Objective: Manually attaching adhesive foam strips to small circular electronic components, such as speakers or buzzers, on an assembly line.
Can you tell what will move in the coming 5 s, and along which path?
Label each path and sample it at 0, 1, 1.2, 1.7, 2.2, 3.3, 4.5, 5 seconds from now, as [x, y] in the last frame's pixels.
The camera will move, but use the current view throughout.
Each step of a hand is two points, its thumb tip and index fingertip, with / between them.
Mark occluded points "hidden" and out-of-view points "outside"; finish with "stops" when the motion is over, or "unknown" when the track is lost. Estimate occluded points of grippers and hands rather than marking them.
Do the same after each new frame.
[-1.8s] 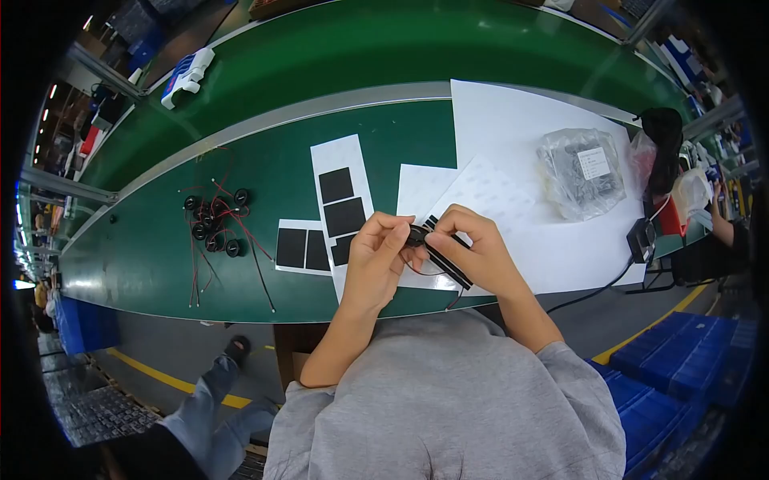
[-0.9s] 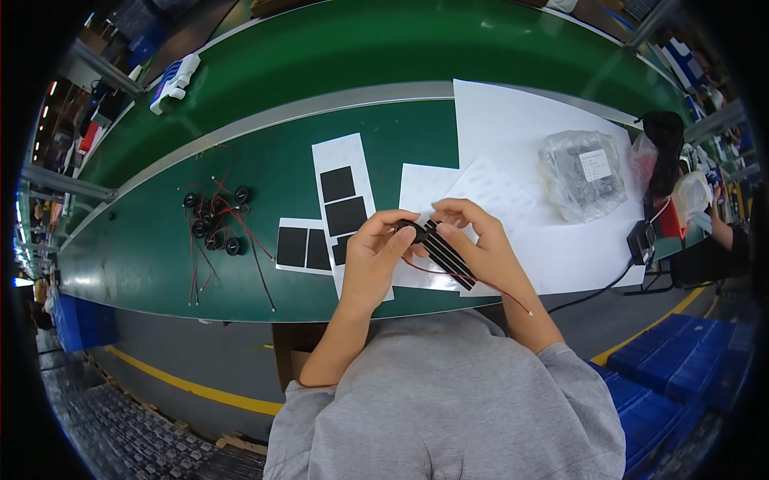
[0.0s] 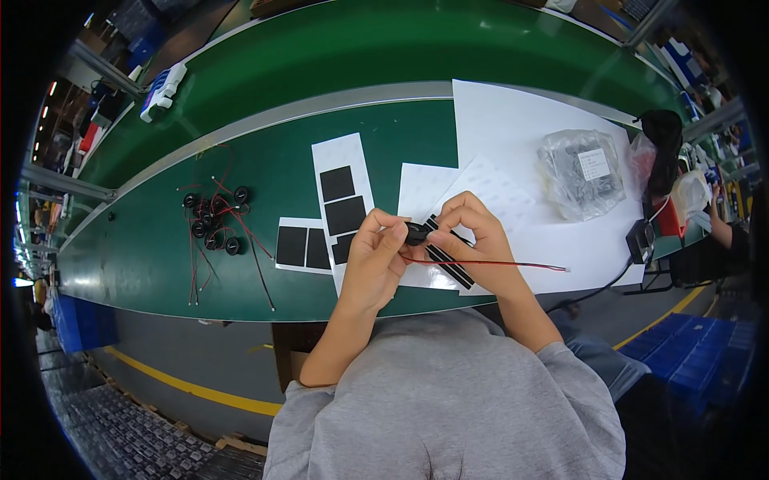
left hand: [396, 224]/[403, 225] [415, 240]/[416, 233] [412, 234]/[422, 227] [420, 235]/[415, 227] [404, 230]/[417, 238] [418, 233]/[412, 230] [404, 228]/[409, 231] [411, 228]/[421, 224]

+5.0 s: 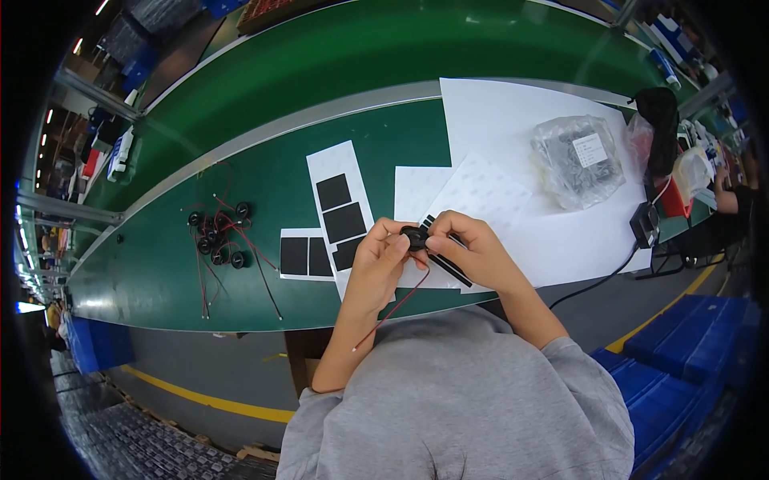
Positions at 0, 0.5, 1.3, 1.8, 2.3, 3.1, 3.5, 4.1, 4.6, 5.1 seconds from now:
round black speaker with red wires: [415, 238] [414, 252] [415, 261] [411, 263] [417, 250] [398, 252] [408, 242] [415, 285] [397, 300] [336, 279]
left hand: [402, 236]/[412, 230] [397, 261]/[403, 238] [402, 237]/[402, 248] [398, 238]/[405, 236] [455, 279]/[420, 223] [398, 236]/[406, 229] [425, 233]/[425, 227] [419, 298]/[417, 283] [396, 311]/[410, 296] [319, 284]/[358, 267]
right hand: [428, 245]/[438, 247] [427, 269]/[417, 224] [411, 282]/[414, 236] [407, 288]/[407, 246] [422, 259]/[421, 234] [406, 234]/[398, 230] [413, 230]/[402, 228] [374, 222]/[370, 206] [352, 249]/[345, 244] [348, 252]/[339, 241]

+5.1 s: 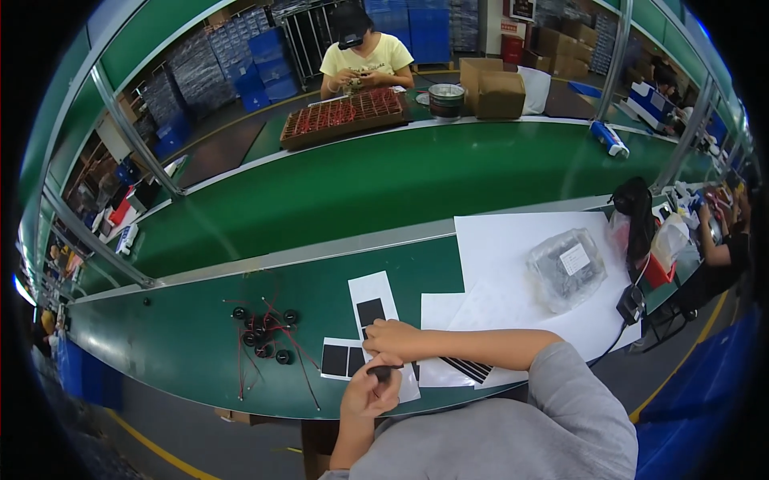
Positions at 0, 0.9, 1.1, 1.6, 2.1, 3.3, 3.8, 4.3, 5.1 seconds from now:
round black speaker with red wires: [381, 372] [364, 367] [359, 374] [360, 380] [362, 365] [392, 360] [384, 363] [382, 351] [344, 334]
left hand: [369, 375]/[398, 364] [347, 366]/[372, 362] [342, 372]/[370, 372] [345, 376]/[373, 380] [344, 361]/[375, 364] [374, 352]/[410, 353] [368, 353]/[399, 353] [368, 347]/[401, 349] [350, 330]/[319, 318]
right hand: [381, 357]/[373, 348] [380, 360]/[368, 355] [379, 355]/[368, 350] [377, 359]/[372, 352] [377, 347]/[378, 344] [395, 358]/[399, 358] [391, 360]/[395, 358] [386, 364]/[376, 353] [467, 322]/[459, 320]

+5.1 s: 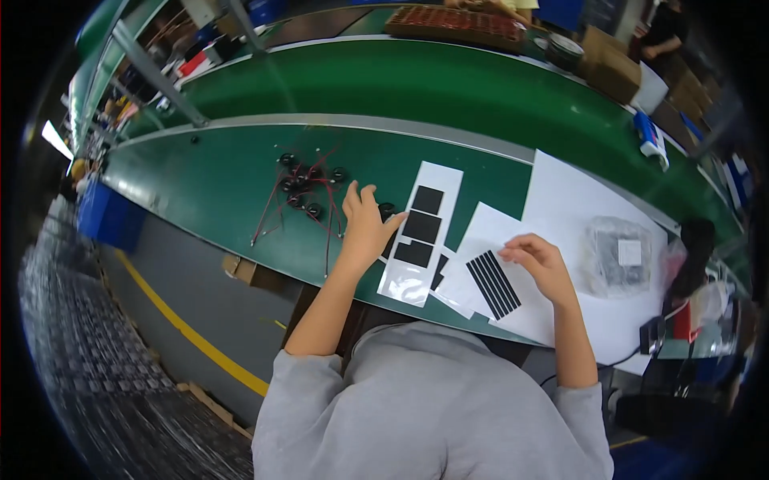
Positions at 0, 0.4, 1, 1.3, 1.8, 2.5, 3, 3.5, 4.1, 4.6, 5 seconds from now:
round black speaker with red wires: hidden hidden hidden [212, 132] [474, 276] [460, 259] [458, 259] [449, 242] [444, 245] [485, 259] [488, 261]
narrow black foam strip: hidden hidden hidden hidden hidden [474, 292] [554, 295] [532, 270] [520, 287] [509, 301] [507, 301]
left hand: [397, 212]/[371, 188] [339, 180]/[329, 168] [306, 140]/[301, 143] [206, 129]/[227, 115] [479, 288]/[479, 273] [464, 267]/[464, 253] [462, 269]/[461, 253] [444, 248]/[452, 232] [440, 253]/[444, 233] [470, 257]/[490, 246] [480, 267]/[487, 248]
right hand: [514, 253]/[508, 248] [514, 262]/[510, 257] [501, 280]/[499, 267] [478, 287]/[484, 257] [482, 273]/[485, 253] [471, 266]/[472, 260] [587, 278]/[574, 279] [532, 276]/[533, 263] [492, 277]/[489, 255] [501, 281]/[501, 277] [503, 276]/[502, 273]

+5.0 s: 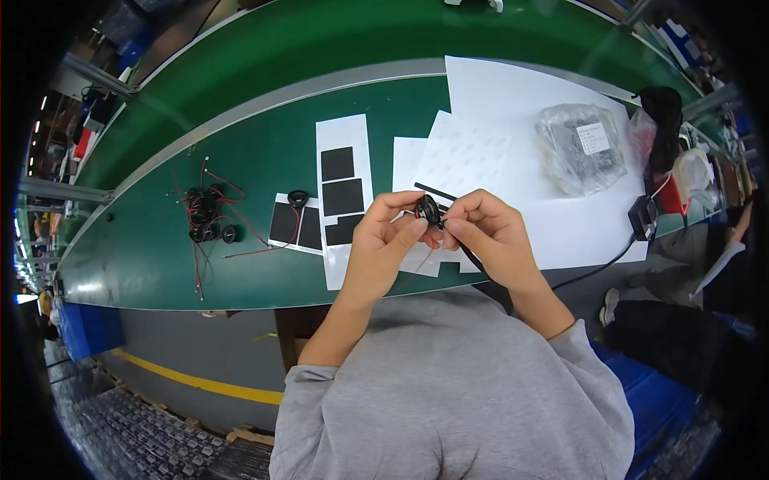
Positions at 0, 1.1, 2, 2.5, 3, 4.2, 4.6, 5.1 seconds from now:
round black speaker with red wires: [428, 211] [427, 216] [417, 219] [426, 222] [420, 222] [417, 222] [418, 227] [410, 222]
narrow black foam strip: [469, 252] [460, 237] [438, 232] [445, 232] [446, 236] hidden hidden [434, 226]
left hand: [421, 222]/[421, 194] [428, 232]/[414, 211] [412, 219]/[412, 204] [411, 216]/[423, 208] [414, 218]/[423, 208] [407, 212]/[408, 214] [409, 214]/[412, 218] [415, 214]/[414, 217]
right hand: [452, 224]/[450, 220] [443, 222]/[446, 219] [441, 236]/[446, 239] [440, 231]/[445, 234] [434, 236]/[440, 234] [431, 234]/[436, 232] [431, 236]/[440, 236] [431, 228]/[445, 228]

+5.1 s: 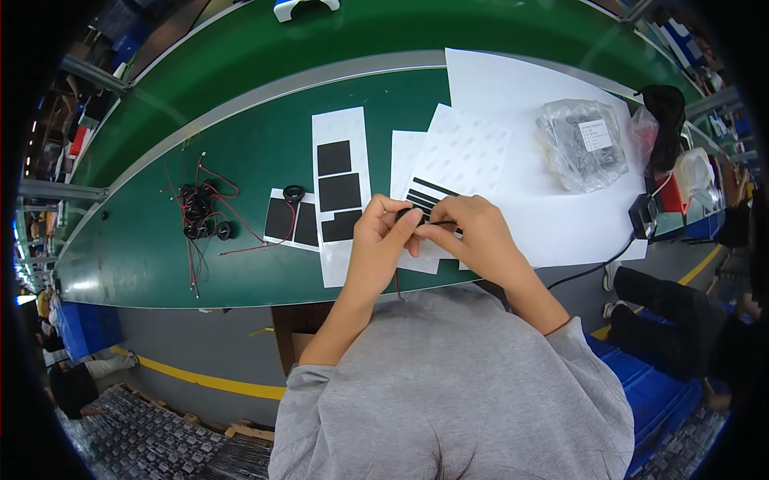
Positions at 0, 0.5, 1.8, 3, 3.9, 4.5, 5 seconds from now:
narrow black foam strip: [433, 223] hidden hidden hidden [439, 243] hidden hidden
left hand: [413, 211]/[412, 213] [395, 203]/[416, 211] [403, 207]/[412, 212] [422, 234]/[426, 212] [407, 222]/[417, 205] [401, 212]/[419, 211] [398, 212]/[422, 219]
right hand: [429, 225]/[444, 225] [422, 236]/[433, 235] [424, 232]/[437, 233] [429, 230]/[438, 230] [422, 245]/[441, 243] stops

